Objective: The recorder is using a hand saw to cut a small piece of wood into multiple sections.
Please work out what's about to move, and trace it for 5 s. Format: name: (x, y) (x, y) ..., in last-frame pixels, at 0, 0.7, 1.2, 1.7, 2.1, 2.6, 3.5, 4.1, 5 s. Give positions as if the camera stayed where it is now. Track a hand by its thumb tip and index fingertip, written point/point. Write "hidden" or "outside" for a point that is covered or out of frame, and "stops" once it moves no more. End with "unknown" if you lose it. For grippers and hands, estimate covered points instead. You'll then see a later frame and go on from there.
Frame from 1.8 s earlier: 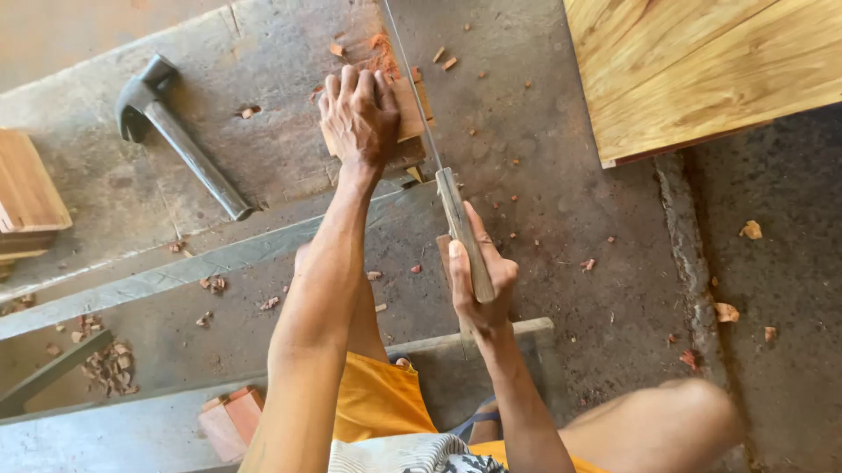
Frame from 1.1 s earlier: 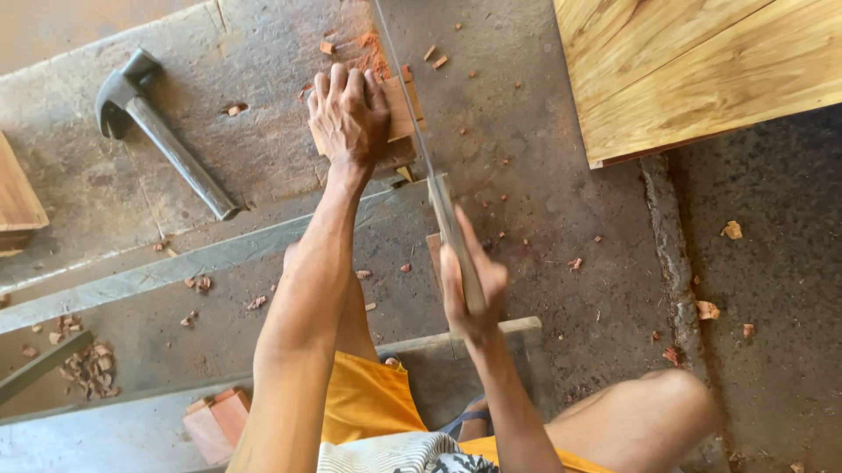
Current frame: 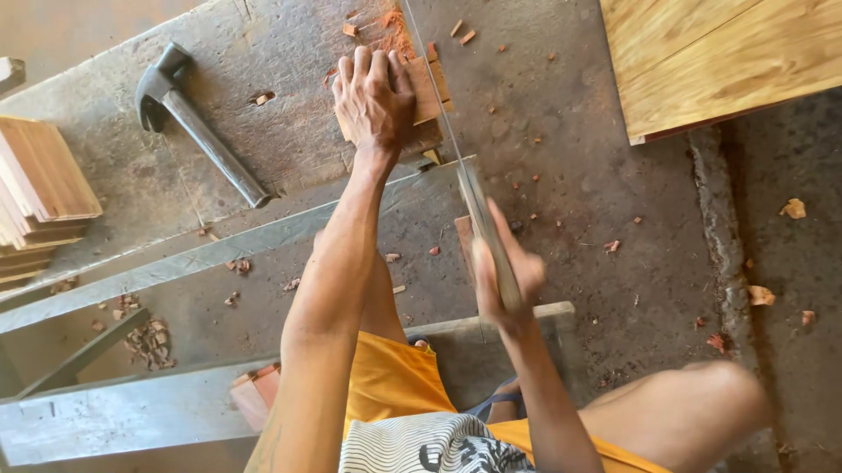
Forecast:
hand saw with wooden handle: (462, 168) (462, 165) (470, 180) (477, 223) (473, 220) (448, 116) (485, 261) (485, 260) (453, 122)
left hand: (395, 57)/(388, 72) (397, 58)/(390, 72) (398, 53)/(392, 69) (400, 60)/(394, 73) (407, 63)/(395, 77) (413, 58)/(394, 75) (416, 60)/(410, 65) (422, 62)/(412, 70) (416, 63)/(407, 74)
right hand: (484, 248)/(494, 204) (482, 246)/(493, 208) (488, 266)/(500, 225) (513, 354)/(527, 321) (500, 339)/(514, 304) (467, 207)/(478, 166) (526, 407)/(536, 373) (520, 396)/(529, 359) (471, 211)/(485, 172)

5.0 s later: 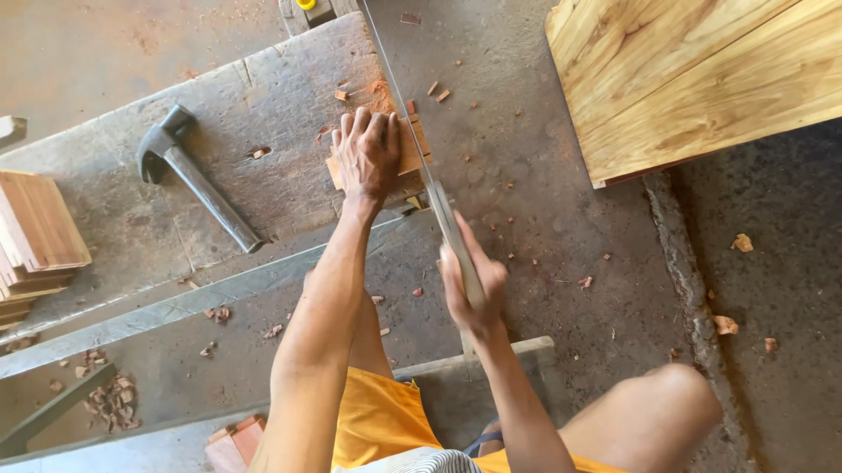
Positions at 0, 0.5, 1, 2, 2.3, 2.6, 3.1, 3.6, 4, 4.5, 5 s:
hand saw with wooden handle: (429, 171) (456, 253) (467, 295) (425, 153) (471, 286) (429, 160) (426, 169) (467, 262) (470, 277) (424, 143) (476, 291)
right hand: (449, 249)/(460, 213) (492, 375)/(501, 340) (512, 443)/(521, 404) (446, 244)/(458, 205) (515, 422)/(526, 384) (450, 242)/(460, 203) (448, 248)/(456, 208) (504, 400)/(515, 360) (521, 467)/(529, 424) (433, 226)/(457, 182) (542, 459)/(539, 437)

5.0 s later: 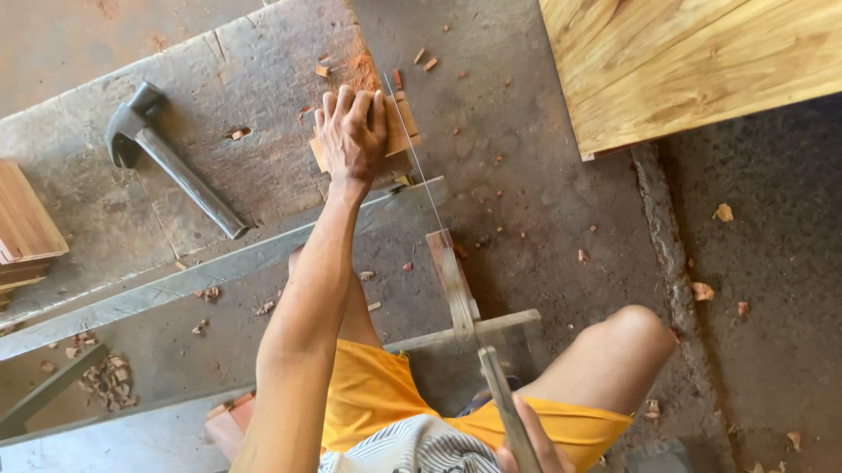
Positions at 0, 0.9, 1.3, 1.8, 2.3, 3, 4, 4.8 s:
hand saw with wooden handle: (458, 273) (406, 131) (456, 270) (392, 89) (443, 231) (394, 103) (383, 81) (430, 201)
small notched reddish wood piece: (367, 131) (366, 142) (370, 142) (364, 144) (367, 139) (363, 149) (361, 149) (370, 148)
left hand: (382, 96)/(372, 108) (382, 106)/(373, 118) (383, 108)/(375, 118) (382, 106)/(374, 117) (383, 103)/(373, 116) (382, 112)/(374, 126) (386, 129)/(376, 119) (383, 113)/(375, 122)
right hand: (524, 432)/(521, 412) (421, 200)/(434, 161) (484, 382)/(504, 335) (405, 164)/(424, 110) (469, 351)/(495, 305) (402, 160)/(418, 117) (370, 99)/(393, 59) (453, 303)/(471, 260)

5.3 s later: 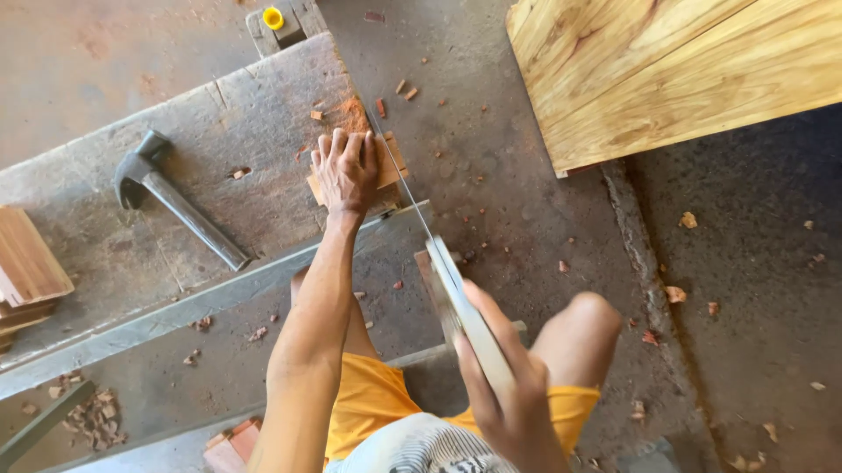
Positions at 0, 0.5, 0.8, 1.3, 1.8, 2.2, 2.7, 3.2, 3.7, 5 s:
hand saw with wooden handle: (433, 243) (380, 122) (430, 240) (408, 197) (406, 195) (443, 278) (450, 305) (452, 294) (434, 263) (413, 197)
left hand: (371, 136)/(363, 147) (373, 141)/(367, 148) (374, 133)/(365, 142) (367, 135)/(359, 142) (367, 132)/(359, 143) (366, 130)/(357, 140) (367, 130)/(358, 139) (367, 127)/(359, 136) (365, 127)/(357, 138) (361, 164)/(354, 128)
right hand: (465, 338)/(478, 289) (374, 159)/(390, 121) (455, 331)/(469, 295) (434, 270)/(445, 234) (427, 266)/(437, 228) (489, 412)/(500, 381) (488, 424)/(502, 396) (479, 390)/(490, 362) (462, 353)/(475, 321) (430, 258)/(439, 219)

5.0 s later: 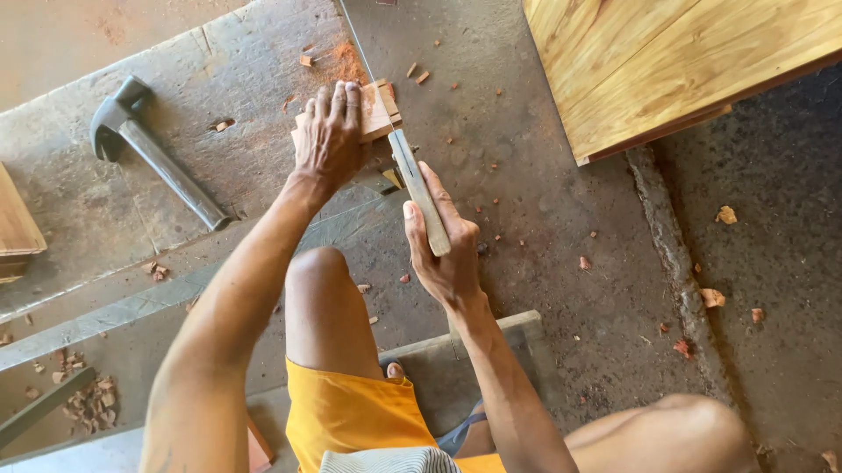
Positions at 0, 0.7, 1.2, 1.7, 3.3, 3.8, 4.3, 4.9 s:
hand saw with wooden handle: (396, 133) (456, 291) (443, 250) (460, 266) (428, 204) (430, 206) (431, 218) (453, 274)
left hand: (356, 125)/(348, 83) (360, 124)/(345, 72) (362, 145)/(346, 70) (369, 155)/(352, 76) unknown
right hand: (414, 205)/(427, 162) (520, 460)/(528, 406) (486, 352)/(495, 306) outside/(549, 440) (460, 289)/(467, 255) (462, 289)/(470, 251) (442, 248)/(452, 214) (497, 411)/(514, 385)

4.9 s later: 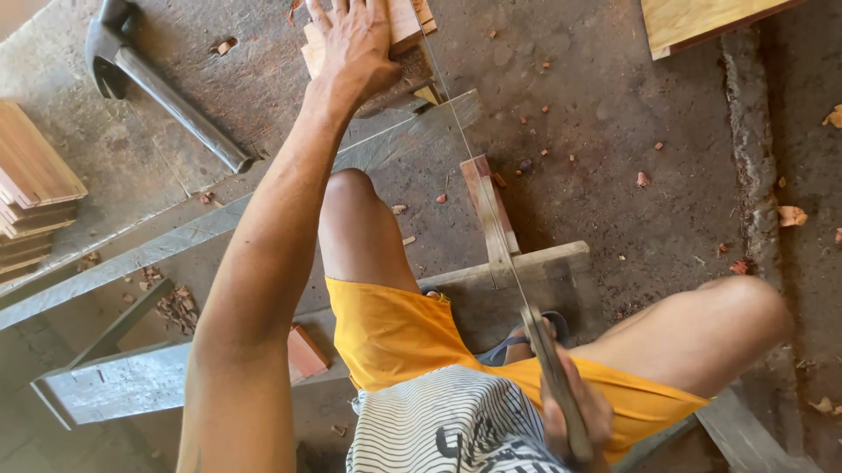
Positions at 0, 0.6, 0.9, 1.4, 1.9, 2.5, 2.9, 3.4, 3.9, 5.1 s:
hand saw with wooden handle: (497, 223) (500, 226) (462, 105) (450, 54) (495, 202) (458, 118) (462, 91) (495, 190) (497, 199) (550, 232)
small notched reddish wood piece: (371, 32) (373, 26) (360, 30) (357, 27) (367, 20) (361, 33) (372, 19) (379, 27) (374, 18) (399, 13)
left hand: (390, 65)/outside (388, 67)/outside (388, 63)/outside (395, 35)/outside (389, 32)/outside (398, 36)/outside (397, 31)/outside (399, 31)/outside (418, 41)/outside (428, 37)/outside
right hand: (542, 374)/(563, 350) (550, 379)/(566, 348) (483, 201)/(503, 156) (464, 181)/(491, 124) (548, 355)/(567, 317) (497, 259)/(520, 219) (503, 231)/(525, 187) (556, 349)/(576, 310) (551, 354)/(565, 309) outside/(596, 441)

